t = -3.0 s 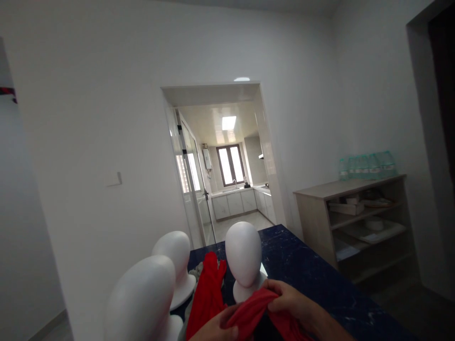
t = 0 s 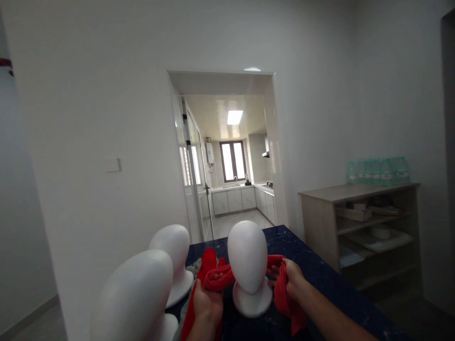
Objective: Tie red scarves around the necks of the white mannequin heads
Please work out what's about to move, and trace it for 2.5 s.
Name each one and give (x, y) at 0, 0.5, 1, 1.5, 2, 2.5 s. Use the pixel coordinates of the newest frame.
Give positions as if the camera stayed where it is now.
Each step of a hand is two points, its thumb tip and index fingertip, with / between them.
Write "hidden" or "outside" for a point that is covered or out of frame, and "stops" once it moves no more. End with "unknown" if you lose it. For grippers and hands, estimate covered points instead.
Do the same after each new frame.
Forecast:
red scarf: (280, 282) (236, 296) (241, 299) (241, 299) (246, 303) (248, 306)
left hand: (204, 277)/(211, 267) (232, 295)/(234, 294) unknown

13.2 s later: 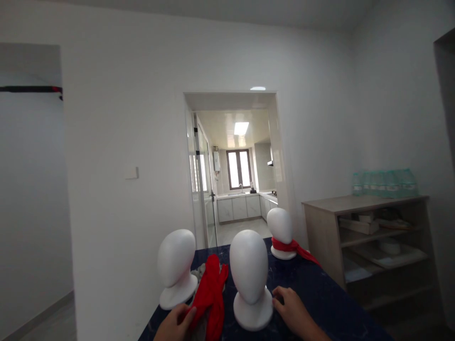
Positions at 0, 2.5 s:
red scarf: (210, 295) (228, 286)
right hand: (274, 300)/(271, 299) outside/(202, 330)

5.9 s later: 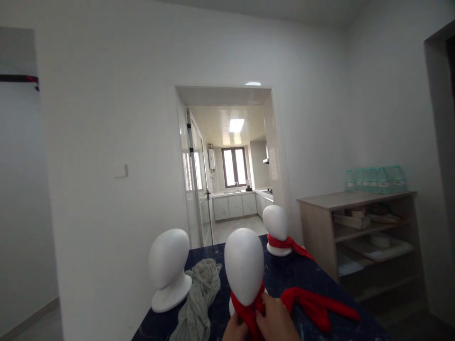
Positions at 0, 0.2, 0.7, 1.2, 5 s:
red scarf: (252, 313) (251, 314) (251, 304) (253, 307) (287, 298)
right hand: (262, 312)/(256, 301) (258, 309)/(252, 300) (249, 318)/(247, 322) (259, 312)/(259, 304) (238, 306)/(245, 277)

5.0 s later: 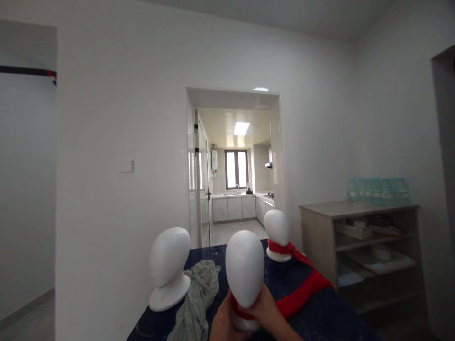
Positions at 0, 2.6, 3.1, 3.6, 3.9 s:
white mannequin head: (245, 272) (294, 249) stops
red scarf: (286, 304) (302, 275) stops
left hand: (241, 334)/(234, 288) (246, 335)/(242, 300) (176, 288)/(169, 289) (175, 279)/(149, 282) (176, 278)/(158, 277)
right hand: (237, 308)/(244, 280) (323, 302)/(326, 298) (265, 308)/(267, 315) stops

